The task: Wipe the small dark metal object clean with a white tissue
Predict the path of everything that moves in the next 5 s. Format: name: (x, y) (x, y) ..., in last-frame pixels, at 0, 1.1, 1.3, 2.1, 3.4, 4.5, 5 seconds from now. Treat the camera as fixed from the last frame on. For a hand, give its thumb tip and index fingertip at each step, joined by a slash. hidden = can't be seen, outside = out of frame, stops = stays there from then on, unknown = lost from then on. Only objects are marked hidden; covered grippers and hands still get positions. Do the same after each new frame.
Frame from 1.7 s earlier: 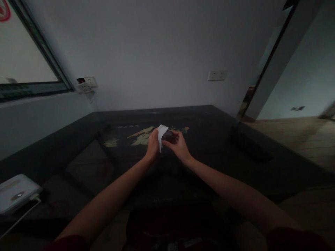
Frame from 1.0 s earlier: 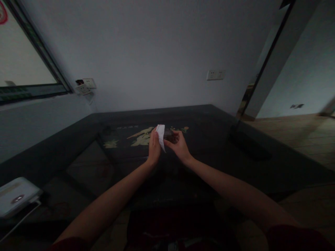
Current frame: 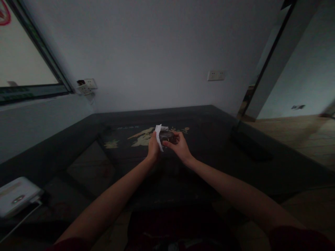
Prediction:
white tissue: (159, 135) (161, 134) (162, 134) (160, 134) (163, 134) (166, 136) (161, 135)
left hand: (154, 131)/(161, 132) (158, 130)/(163, 134) (160, 132)/(164, 130) (155, 131)/(162, 132) (160, 132)/(164, 128) (164, 134)/(168, 130) (159, 132)/(165, 132)

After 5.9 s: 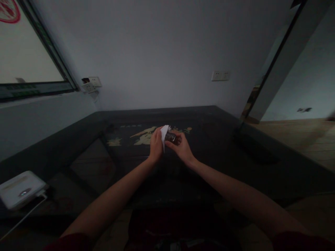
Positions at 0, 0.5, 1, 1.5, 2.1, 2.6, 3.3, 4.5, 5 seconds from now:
small dark shiny metal object: (171, 137) (168, 139) (170, 138) (165, 138) (178, 133) (170, 137) (170, 137) (172, 136) (166, 139)
right hand: (166, 142)/(175, 137) (166, 141)/(173, 137) (165, 143)/(173, 137) (164, 144)/(172, 135) (173, 134)/(181, 131) (165, 141)/(174, 137) (166, 142)/(175, 136) (166, 142)/(175, 136) (163, 146)/(173, 137)

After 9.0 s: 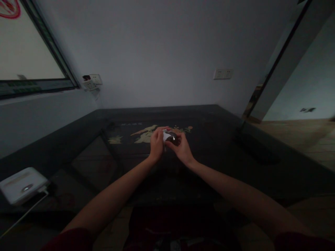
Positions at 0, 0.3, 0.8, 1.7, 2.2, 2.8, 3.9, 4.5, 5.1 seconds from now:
white tissue: (166, 136) (161, 138) (168, 137) (162, 141) (168, 142) (167, 140) (164, 134) (160, 132) (160, 133)
right hand: (165, 142)/(174, 137) (164, 144)/(173, 136) (166, 141)/(173, 137) (168, 139)/(171, 128) (173, 134)/(174, 132) (170, 137)/(173, 132) (167, 141)/(169, 135) (164, 145)/(171, 132) (165, 144)/(171, 133)

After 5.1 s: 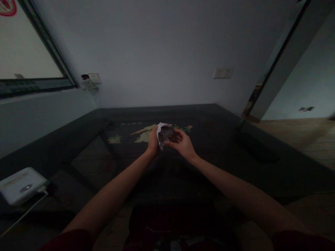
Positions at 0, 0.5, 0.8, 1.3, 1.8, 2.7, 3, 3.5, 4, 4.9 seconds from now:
white tissue: (160, 132) (161, 130) (166, 133) (160, 135) (167, 133) (163, 131) (166, 133) (161, 136) (168, 134) (166, 133)
left hand: (160, 125)/(168, 126) (158, 125)/(167, 124) (162, 127)/(169, 126) (160, 127)/(167, 129) (163, 128)/(168, 126) (159, 126)/(167, 126) (162, 127)/(169, 127) (161, 125)/(169, 127) (166, 129)/(171, 128) (161, 127)/(168, 126)

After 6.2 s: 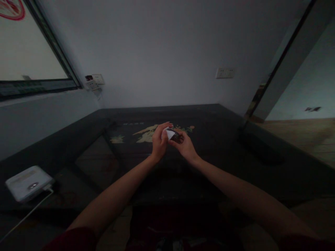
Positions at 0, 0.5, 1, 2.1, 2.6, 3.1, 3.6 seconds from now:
small dark shiny metal object: (175, 135) (169, 135) (175, 135) (174, 135) (171, 137) (169, 136) (173, 136)
white tissue: (170, 134) (163, 135) (169, 134) (167, 134) (162, 135) (165, 134) (167, 134)

